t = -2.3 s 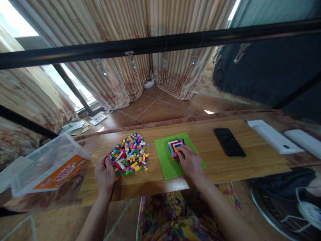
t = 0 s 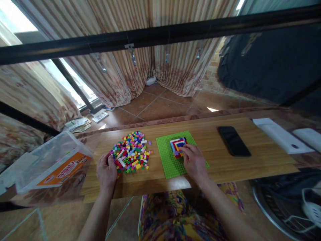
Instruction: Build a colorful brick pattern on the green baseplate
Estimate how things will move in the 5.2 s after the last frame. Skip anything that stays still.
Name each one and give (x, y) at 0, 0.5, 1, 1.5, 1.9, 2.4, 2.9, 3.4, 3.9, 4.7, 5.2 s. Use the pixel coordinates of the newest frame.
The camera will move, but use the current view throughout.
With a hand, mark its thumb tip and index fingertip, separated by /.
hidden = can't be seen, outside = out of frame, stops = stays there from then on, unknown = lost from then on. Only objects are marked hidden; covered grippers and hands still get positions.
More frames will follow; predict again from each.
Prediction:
small lilac brick: (149, 143) (149, 143) (149, 143) (148, 143) (150, 146) (192, 144) (185, 143) (184, 143) (186, 141) stops
right hand: (185, 151)/(179, 148) (186, 154)/(178, 149) (180, 153)/(174, 148) (149, 144)/(149, 144) (151, 147)/(149, 146) (192, 144)/(191, 142) (187, 142)/(186, 141) (183, 141)/(184, 140) (185, 140)/(185, 140) (183, 139)/(183, 139) (183, 138)/(183, 141)

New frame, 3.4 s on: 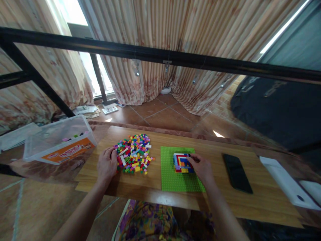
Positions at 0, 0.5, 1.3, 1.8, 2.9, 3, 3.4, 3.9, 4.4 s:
small orange brick: (153, 159) (153, 159) (153, 159) (153, 159) (153, 159) (153, 159) (164, 163) (190, 161) (188, 160)
right hand: (188, 156)/(188, 156) (190, 156)/(188, 156) (188, 155)/(187, 155) (188, 154)/(187, 157) (155, 160)/(152, 160) (154, 160)/(152, 161) (164, 164)/(162, 164) (192, 163)/(190, 161) (189, 161)/(186, 159)

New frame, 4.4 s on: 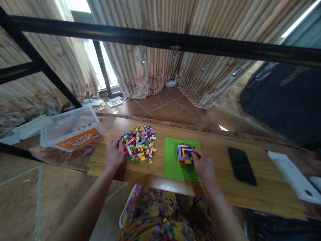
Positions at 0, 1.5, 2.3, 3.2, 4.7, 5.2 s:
small yellow brick: (150, 162) (150, 162) (163, 162) (194, 152) stops
right hand: (193, 152)/(190, 151) (175, 158)/(173, 157) (163, 163)/(162, 164) (195, 152)/(193, 152) (195, 148)/(195, 150) (193, 148)/(194, 150)

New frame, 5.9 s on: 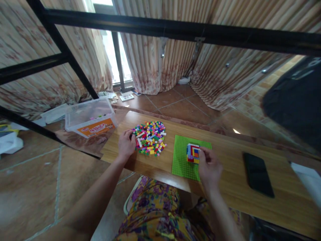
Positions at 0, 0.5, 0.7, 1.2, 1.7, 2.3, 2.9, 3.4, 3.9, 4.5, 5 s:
small pale purple brick: (159, 154) (159, 154) (158, 153) (178, 158) (207, 154) (205, 153) (207, 152) (205, 151) (205, 152) hidden hidden
right hand: (202, 151)/(198, 149) (159, 156)/(157, 155) (159, 155)/(155, 154) (180, 160)/(176, 158) (210, 154)/(208, 154) (206, 153)/(205, 151) (208, 153)/(207, 150) (206, 150)/(205, 150) (205, 150)/(204, 151) (178, 157)/(174, 155) (155, 156)/(154, 152)

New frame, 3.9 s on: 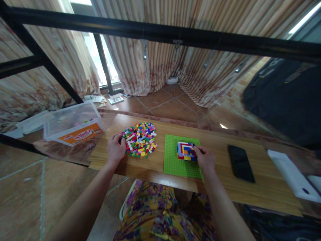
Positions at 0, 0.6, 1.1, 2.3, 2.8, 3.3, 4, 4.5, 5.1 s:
small light orange brick: hidden (145, 154) (145, 154) (150, 153) (181, 153) (194, 151) (192, 149) stops
right hand: (194, 147)/(193, 148) (168, 156)/(164, 154) (146, 158)/(145, 154) (153, 155)/(150, 154) (182, 155)/(181, 153) (195, 152)/(194, 151) (192, 150)/(192, 149) (191, 150)/(192, 149) (171, 155)/(169, 155)

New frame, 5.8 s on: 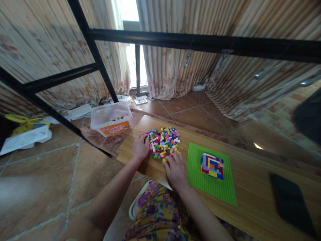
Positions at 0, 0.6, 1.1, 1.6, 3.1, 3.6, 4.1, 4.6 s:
small yellow brick: (165, 160) (172, 163) (186, 169) (196, 179) (222, 163) (225, 165) (221, 164) (225, 165)
small yellow brick: (164, 160) (170, 163) (184, 168) (191, 174) (181, 169) stops
left hand: (148, 138)/(150, 136) (146, 137)/(147, 134) (183, 168)/(184, 167) (190, 174)/(188, 175) (179, 171)/(180, 170) stops
right hand: (165, 161)/(164, 161) (171, 165)/(169, 164) (184, 171)/(183, 165) (197, 181)/(194, 178) (223, 165)/(218, 163) (225, 165)/(222, 164) (222, 162)/(220, 163) (219, 169)/(213, 166)

